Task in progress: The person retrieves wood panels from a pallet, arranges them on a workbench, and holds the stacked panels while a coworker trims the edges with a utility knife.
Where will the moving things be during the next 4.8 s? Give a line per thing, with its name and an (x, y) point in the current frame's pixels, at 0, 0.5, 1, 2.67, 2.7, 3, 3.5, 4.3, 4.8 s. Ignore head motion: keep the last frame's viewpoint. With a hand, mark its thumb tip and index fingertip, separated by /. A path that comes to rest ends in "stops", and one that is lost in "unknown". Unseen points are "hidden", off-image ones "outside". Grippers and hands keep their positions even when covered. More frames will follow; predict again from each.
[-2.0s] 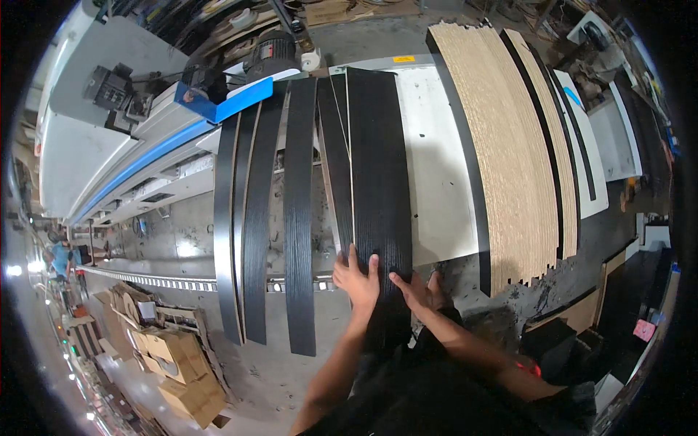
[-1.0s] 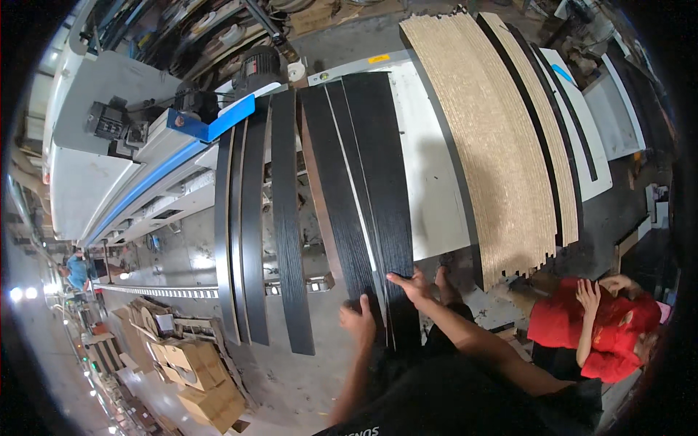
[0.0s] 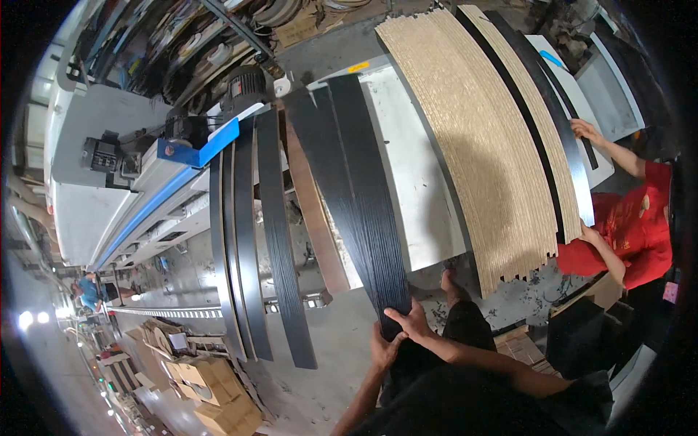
first bunch of black wood strips: (365, 207) (381, 160) (423, 158) hidden hidden hidden hidden hidden hidden
second bunch of black wood strips: (249, 240) (249, 240) (249, 240) (277, 218) (278, 219) (303, 213) (338, 224) (319, 211) (302, 199)
left hand: (408, 331)/(385, 318) (419, 238)/(394, 243) (468, 233)/(439, 226) (267, 245)/(271, 255) (267, 244)/(272, 256) (287, 252)/(284, 257) (311, 261)/(306, 263) (305, 265)/(289, 253) (301, 262)/(282, 236)
right hand: (386, 310)/(395, 292) (433, 226)/(460, 183) (478, 203)/(504, 176) (301, 227)/(308, 238) (304, 225)/(310, 238) (315, 229)/(325, 231) (342, 245)/(344, 244) (338, 230)/(331, 238) (332, 212)/(325, 224)

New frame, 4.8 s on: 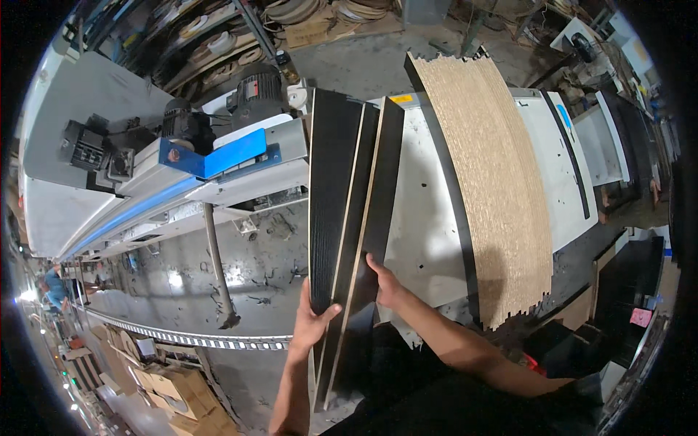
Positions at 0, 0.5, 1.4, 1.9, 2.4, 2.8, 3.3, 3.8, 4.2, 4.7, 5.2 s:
second bunch of black wood strips: (346, 240) (372, 212) (402, 203) (391, 209) (406, 209) (419, 206) (422, 205) (434, 216) (443, 211) (468, 218) hidden
black wood strip: hidden hidden hidden hidden (353, 215) (353, 215) (353, 215) (353, 215) (353, 215) (353, 215) (374, 218)
left hand: (340, 306)/(313, 274) (361, 219)/(344, 206) (392, 211)/(365, 202) (350, 233)/(342, 226) (402, 239)/(379, 233) (414, 227)/(385, 220) (398, 217)/(390, 217) (419, 224)/(388, 223) (435, 210)/(419, 217) (453, 217)/(431, 206) (398, 294)/(362, 285)
right hand: (368, 252)/(352, 259) (380, 206)/(390, 189) (396, 202)/(404, 186) (400, 222)/(423, 186) (409, 214)/(432, 182) (420, 209)/(439, 186) (423, 205)/(440, 189) (433, 238)/(451, 218) (439, 250)/(444, 232) (539, 262)/(548, 250) (520, 268)/(523, 258)

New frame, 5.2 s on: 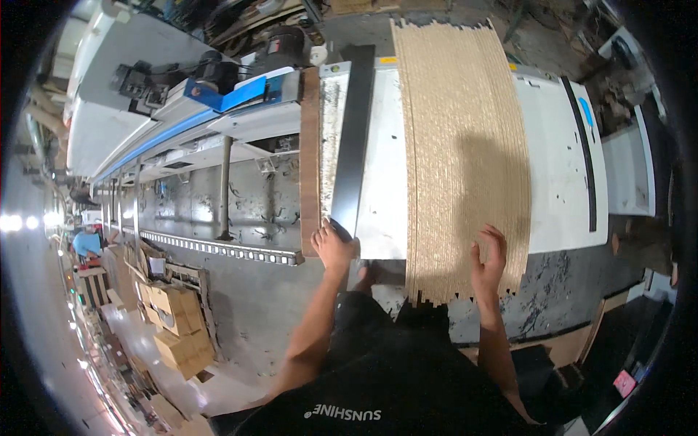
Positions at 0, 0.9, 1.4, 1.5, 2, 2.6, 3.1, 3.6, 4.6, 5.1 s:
black wood strip: (350, 163) (184, 256) (166, 320) (170, 332) (159, 330) hidden hidden hidden hidden hidden
left hand: (356, 240)/(323, 219) (227, 328)/(202, 319) (206, 343)/(204, 351) (203, 346)/(202, 356) (178, 335)/(180, 340) (157, 300)/(157, 301) (182, 293)/(183, 288) (204, 266)/(205, 260) (348, 248)/(347, 227) (397, 133)/(387, 135)
right hand: (476, 243)/(482, 233) (185, 283)/(186, 265) (180, 294)/(182, 289) (173, 297)/(174, 291) (189, 284)/(193, 276) (235, 332)/(239, 331) (244, 332)/(247, 330) (282, 322)/(285, 316) (503, 311)/(494, 294) (534, 195)/(551, 198)

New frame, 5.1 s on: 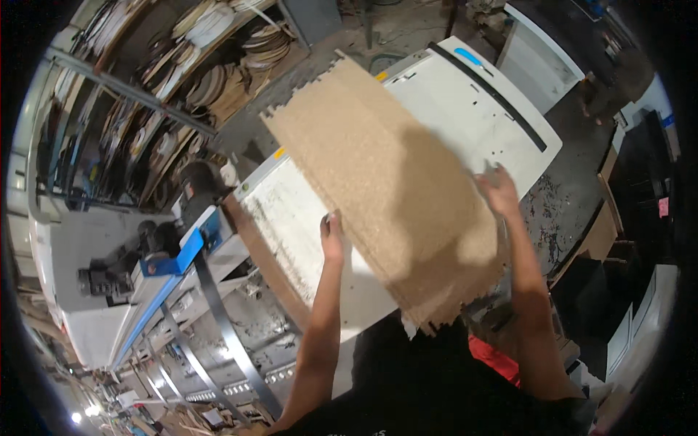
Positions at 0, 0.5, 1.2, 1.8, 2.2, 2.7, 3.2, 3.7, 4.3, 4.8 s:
large stack of wood panels on edge: (393, 191) (389, 175) (413, 147) (418, 153) (415, 169) stops
pair of black wood strips: hidden hidden hidden hidden (225, 324) (235, 321) (227, 303) (285, 245) (354, 208) (369, 206)
left hand: (334, 215)/(329, 217) (346, 215)/(332, 214) (384, 182)/(365, 179) (393, 171)/(370, 170) (295, 284)/(272, 281) (240, 341)/(242, 349) (271, 339)/(248, 340) (305, 259)/(302, 253) (365, 213)/(368, 213) (391, 226)/(389, 226)
right hand: (478, 177)/(494, 165) (431, 175)/(456, 165) (461, 153)/(482, 146) (461, 148)/(485, 134) (453, 222)/(463, 206) (342, 311)/(344, 304) (354, 301)/(356, 297) (420, 285)/(425, 281) (403, 249)/(405, 235) (408, 275)/(418, 252)

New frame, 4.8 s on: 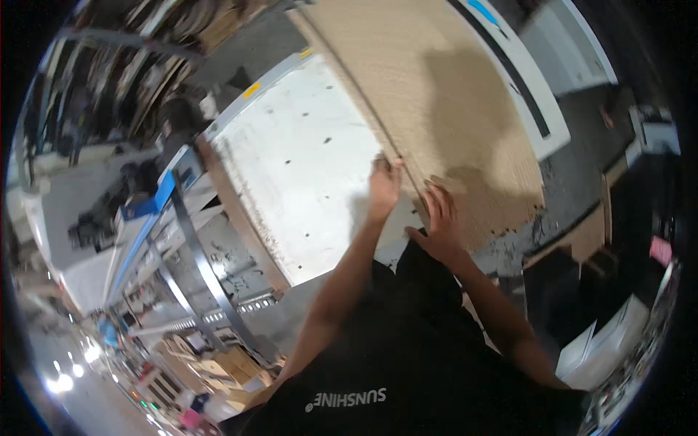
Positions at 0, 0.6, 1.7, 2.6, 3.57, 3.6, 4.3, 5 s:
black wood strip: (213, 278) (220, 260) (296, 229) (291, 194) (324, 153) (323, 151) (333, 136) (362, 136)
black wood strip: (180, 294) (180, 294) (231, 225) (302, 180) (319, 191) (316, 189) (340, 132) (365, 147)
left hand: (398, 159)/(394, 159) (229, 265)/(207, 275) (235, 274)/(216, 273) (292, 283)/(262, 261) (290, 303)/(263, 288) (291, 302)/(264, 286) (347, 161)/(346, 157) (373, 165)/(371, 159)
right hand: (413, 222)/(429, 196) (421, 210)/(421, 184) (290, 226)/(298, 213) (282, 233)/(278, 231) (294, 74)/(309, 61) (304, 63)/(318, 48) (349, 212)/(355, 199) (398, 209)/(400, 189)

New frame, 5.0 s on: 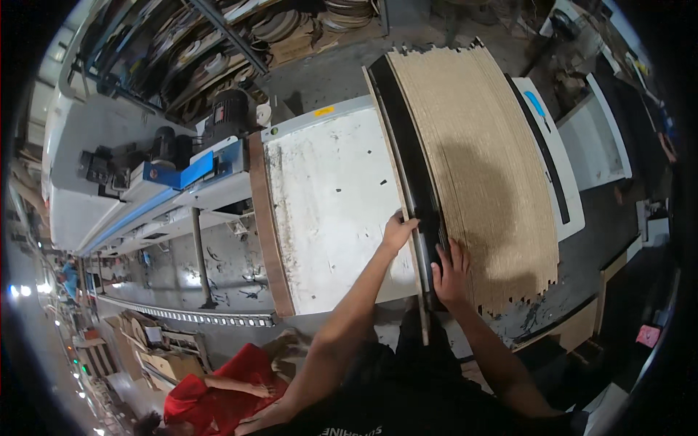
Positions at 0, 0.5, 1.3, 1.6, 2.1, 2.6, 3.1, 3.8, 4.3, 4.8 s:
black wood strip: (406, 202) (329, 219) (217, 262) (167, 352) (140, 383) (111, 382) (110, 390) (115, 380) (136, 390) (137, 383)
left hand: (416, 218)/(413, 212) (343, 260)/(334, 248) (291, 325)/(264, 306) (274, 364)/(251, 340) (252, 387)/(231, 376) (208, 394)/(197, 387) (190, 400)/(184, 398) (163, 382)/(159, 389) (172, 392)/(171, 397) (167, 379)/(167, 385)
right hand: (432, 264)/(438, 245) (413, 259)/(403, 237) (347, 192)/(349, 166) (210, 168)/(202, 156) (124, 279)/(132, 279) (108, 315)/(115, 323) (104, 336)/(111, 341) (154, 380)/(160, 379) (159, 359)/(161, 357) (180, 343)/(186, 346)

